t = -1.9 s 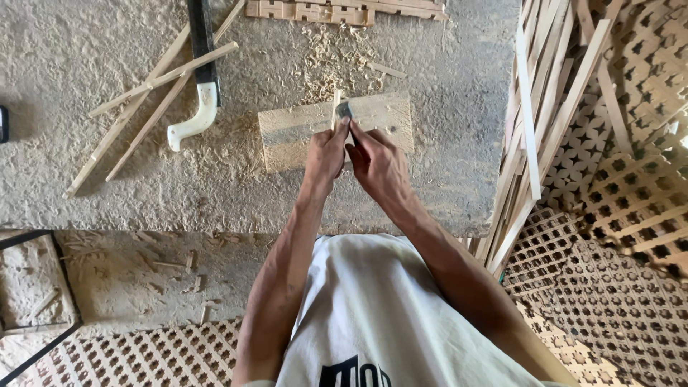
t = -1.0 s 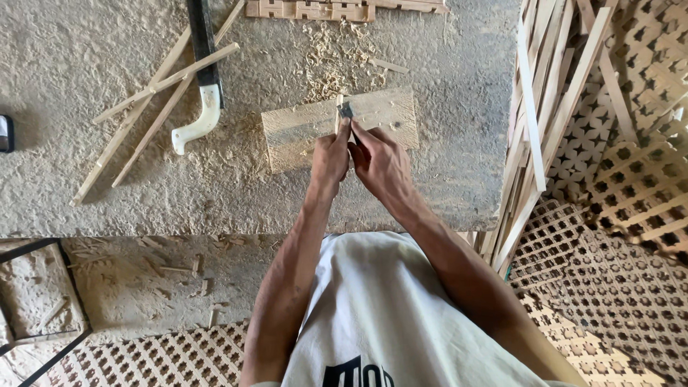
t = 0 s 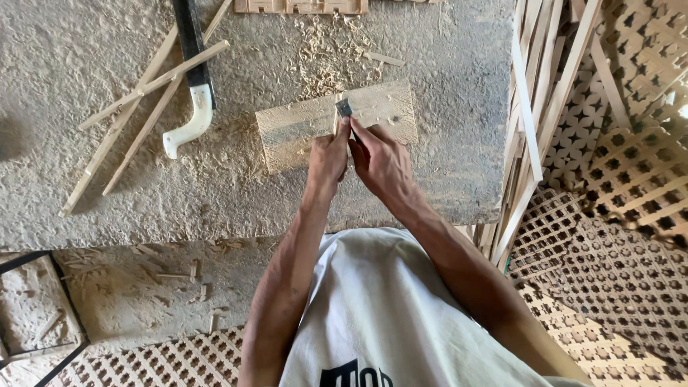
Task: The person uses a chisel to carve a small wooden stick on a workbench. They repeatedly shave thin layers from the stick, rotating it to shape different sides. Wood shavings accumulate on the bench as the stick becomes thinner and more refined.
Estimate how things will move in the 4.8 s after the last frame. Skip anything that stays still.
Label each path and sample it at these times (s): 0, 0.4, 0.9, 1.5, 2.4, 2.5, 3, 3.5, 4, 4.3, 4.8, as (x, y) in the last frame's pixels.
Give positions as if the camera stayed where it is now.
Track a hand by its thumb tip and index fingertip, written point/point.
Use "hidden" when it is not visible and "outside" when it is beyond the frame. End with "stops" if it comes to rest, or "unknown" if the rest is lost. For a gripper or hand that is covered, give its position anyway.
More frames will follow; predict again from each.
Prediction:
red-handled chisel: (357, 144) (378, 140) (401, 144) (385, 132) (382, 131) (379, 132) (381, 132) (381, 135) (378, 133) (391, 142) (374, 158)
small wooden stick: (337, 127) (342, 127) (344, 137) (345, 138) (342, 123) (341, 123) (341, 129) (345, 125) (348, 126) (340, 125) (336, 117)
left hand: (345, 122)/(348, 155) (341, 123)/(350, 155) (343, 134)/(355, 156) (347, 140)/(356, 160) (344, 125)/(350, 150) (345, 126)/(350, 149) (343, 133)/(346, 151) (348, 128)/(351, 146) (351, 129)/(358, 148) (334, 127)/(349, 134) (332, 120)/(352, 128)
right hand: (350, 144)/(351, 123) (362, 138)/(369, 107) (372, 124)/(380, 112) (355, 118)/(359, 113) (356, 98)/(357, 101) (358, 101)/(360, 106) (358, 110)/(359, 108) (360, 109)/(360, 109) (360, 116)/(364, 114) (373, 109)/(377, 99) (364, 146)/(365, 117)

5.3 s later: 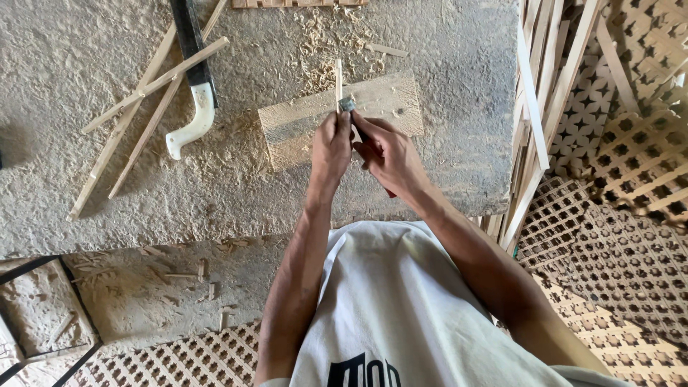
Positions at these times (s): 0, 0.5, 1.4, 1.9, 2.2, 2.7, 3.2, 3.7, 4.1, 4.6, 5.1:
red-handled chisel: (368, 146) (364, 148) (360, 143) (360, 141) (362, 140) (360, 135) (360, 132) (364, 124) (364, 117) (410, 139) (375, 141)
small wooden stick: (339, 108) (334, 109) (333, 111) (333, 110) (337, 111) (334, 117) (339, 111) (338, 111) (347, 119) (339, 117) (338, 114)
left hand: (345, 115)/(355, 125) (341, 112)/(350, 129) (343, 114)/(348, 130) (344, 110)/(352, 131) (344, 113)/(353, 133) (340, 111)/(348, 144) (342, 116)/(354, 139) (354, 111)/(352, 142) (359, 125)/(353, 122) (338, 121)/(356, 133) (335, 119)/(356, 131)
right hand: (359, 143)/(355, 117) (355, 146)/(351, 120) (356, 144)/(346, 116) (357, 140)/(347, 113) (357, 142)/(348, 115) (364, 134)/(348, 109) (355, 133)/(348, 107) (362, 128)/(354, 101) (364, 130)/(353, 107) (398, 137)/(401, 114) (379, 152)/(373, 123)

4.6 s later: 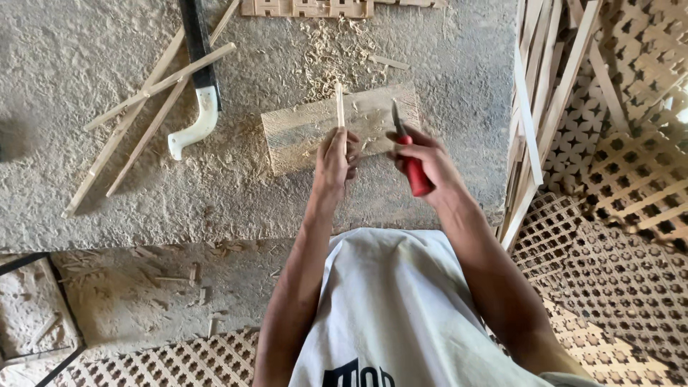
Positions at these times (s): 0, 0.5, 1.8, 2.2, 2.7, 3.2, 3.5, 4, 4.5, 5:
red-handled chisel: (409, 149) (375, 150) (371, 142) (365, 132) (369, 140) (365, 130) (365, 137) (358, 109) (415, 150) (410, 157)
small wooden stick: (341, 126) (339, 123) (344, 120) (341, 120) (343, 119) (345, 116) (342, 116) (343, 118) (347, 111) (310, 110)
left hand: (340, 129)/(357, 141) (337, 127)/(356, 140) (356, 119)/(367, 142) (352, 114)/(362, 147) (344, 123)/(360, 143) (349, 119)/(361, 146) (351, 121)/(359, 146) (351, 121)/(362, 150) (356, 134)/(340, 113) (295, 115)/(296, 120)
right hand: (398, 147)/(401, 125) (378, 161)/(374, 132) (370, 140)/(362, 122) (368, 138)/(358, 114) (370, 141)/(361, 123) (363, 130)/(357, 109) (366, 143)/(358, 120) (355, 111)/(349, 92) (410, 169)/(415, 136) (408, 179)/(411, 148)

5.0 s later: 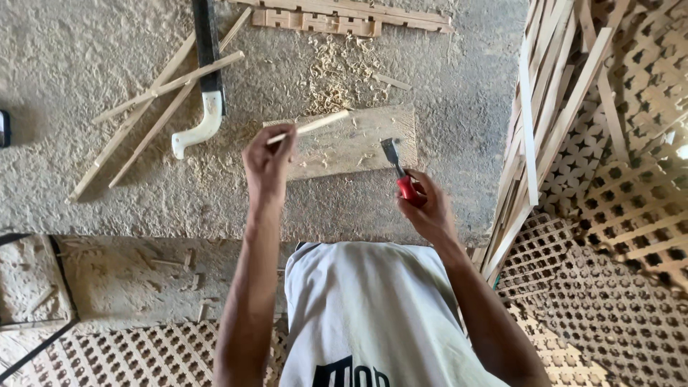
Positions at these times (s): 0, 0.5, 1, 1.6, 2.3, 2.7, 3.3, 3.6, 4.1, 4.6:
red-handled chisel: (402, 177) (388, 174) (397, 173) (383, 150) (368, 132) (366, 140) (365, 140) (362, 139) (359, 139) (357, 132)
small wooden stick: (308, 127) (354, 119) (361, 102) (347, 98) (355, 99) (346, 98) stops
left hand: (293, 131)/(294, 135) (346, 85)/(331, 70) (346, 144)/(348, 127) (351, 150)/(350, 126) (349, 133)/(347, 132) (347, 137)/(348, 140) (349, 125)/(345, 126) (349, 126)/(347, 132) (349, 126)/(347, 134) (348, 125)/(345, 128)
right hand: (398, 198)/(404, 169) (383, 192)/(387, 171) (391, 194)/(396, 165) (387, 170)/(390, 139) (373, 151)/(369, 123) (370, 156)/(366, 130) (371, 151)/(367, 131) (368, 150)/(363, 130) (363, 150)/(358, 128) (358, 141)/(353, 120)

